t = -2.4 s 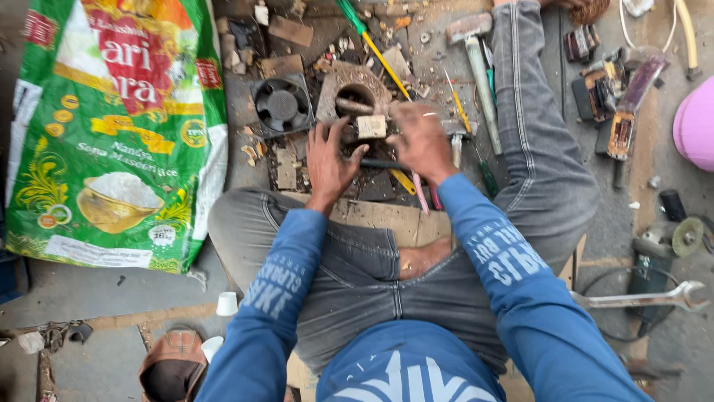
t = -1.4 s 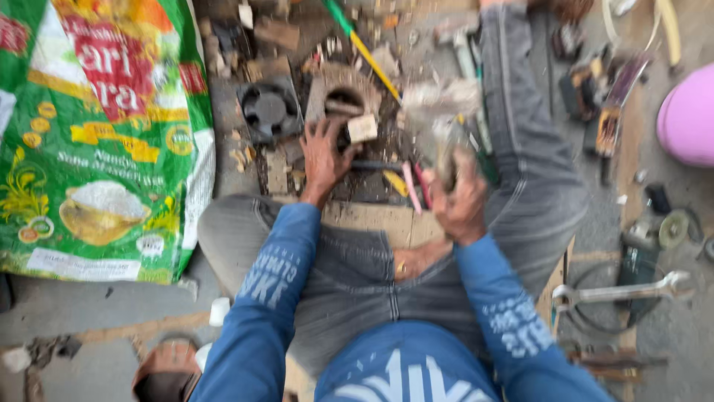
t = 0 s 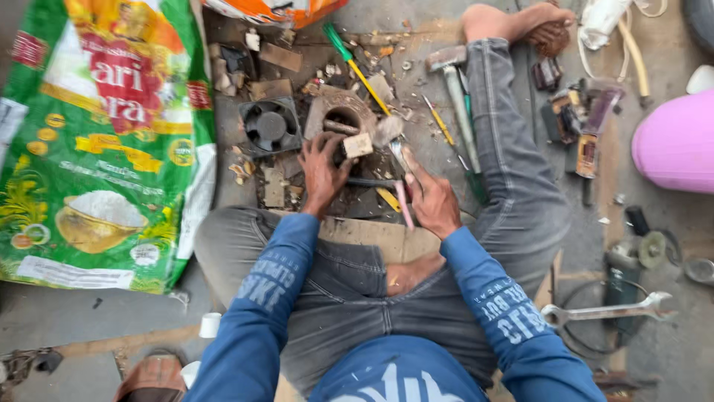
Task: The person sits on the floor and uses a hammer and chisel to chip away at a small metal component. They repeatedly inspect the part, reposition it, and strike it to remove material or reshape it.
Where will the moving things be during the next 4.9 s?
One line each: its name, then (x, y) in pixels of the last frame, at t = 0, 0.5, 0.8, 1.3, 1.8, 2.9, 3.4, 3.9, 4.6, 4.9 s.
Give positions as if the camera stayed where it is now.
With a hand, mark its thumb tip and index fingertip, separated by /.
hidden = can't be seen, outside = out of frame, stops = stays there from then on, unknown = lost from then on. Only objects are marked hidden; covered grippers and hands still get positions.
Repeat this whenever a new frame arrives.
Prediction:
small hammer with silver metal handle: (396, 147) (391, 139) (415, 142) (431, 140) (425, 128) (412, 132) (401, 129) (411, 116) (396, 150) (412, 138)
left hand: (352, 164)/(344, 138) (354, 164)/(347, 136) (357, 167)/(344, 129) (332, 169)/(331, 130) (369, 173)/(354, 134) (360, 162)/(350, 136) (356, 164)/(346, 140) (355, 163)/(345, 139) (358, 161)/(346, 138) (365, 160)/(354, 136)
right hand: (410, 177)/(407, 149) (405, 167)/(400, 142) (422, 176)/(420, 150) (431, 171)/(424, 148) (437, 161)/(436, 134) (427, 171)/(427, 143) (414, 165)/(413, 148) (420, 155)/(423, 127) (408, 171)/(406, 143) (426, 173)/(424, 146)

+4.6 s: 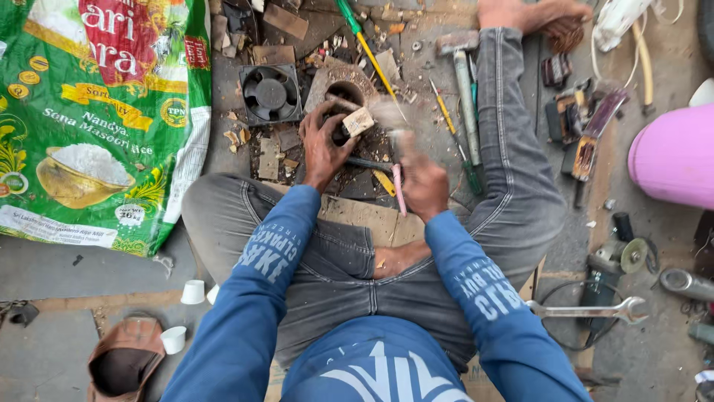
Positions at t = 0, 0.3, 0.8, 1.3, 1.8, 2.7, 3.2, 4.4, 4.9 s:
small hammer with silver metal handle: (396, 132) (415, 120) (410, 124) (377, 134) (372, 148) (490, 116) (465, 108) (426, 134) (388, 131)
small blocky metal component with beige face: (355, 124) (365, 123) (375, 120) (385, 113) (396, 107) (381, 112) (372, 114) (349, 127) (351, 129)
left hand: (356, 141)/(346, 116) (363, 141)/(354, 115) (369, 142)/(350, 101) (361, 133)/(340, 93) (352, 143)/(342, 96) (389, 131)/(378, 106) (366, 120)/(360, 100) (352, 144)/(340, 115) (354, 147)/(334, 111)
right hand: (406, 155)/(407, 127) (424, 159)/(425, 131) (422, 163)/(419, 142) (372, 158)/(371, 133) (386, 169)/(385, 140) (477, 145)/(468, 139) (452, 134)/(443, 127) (421, 160)/(417, 162) (400, 157)/(400, 133)

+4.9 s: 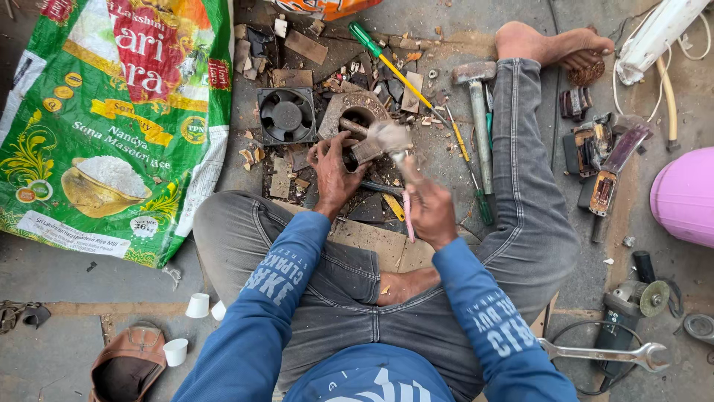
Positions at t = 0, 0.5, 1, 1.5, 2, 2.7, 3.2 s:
small hammer with silver metal handle: (399, 156) (393, 147) (398, 152) (406, 162) (396, 138) (397, 148) (418, 152)
small blocky metal component with beige face: (364, 151) (367, 150) (368, 150) (368, 149) (371, 148) (379, 148) (381, 147)
right hand: (411, 183)/(412, 159) (406, 168)/(405, 149) (411, 185)/(409, 160) (419, 191)/(417, 166) (407, 175)/(405, 153) (410, 178)/(411, 150) (424, 189)/(424, 163)

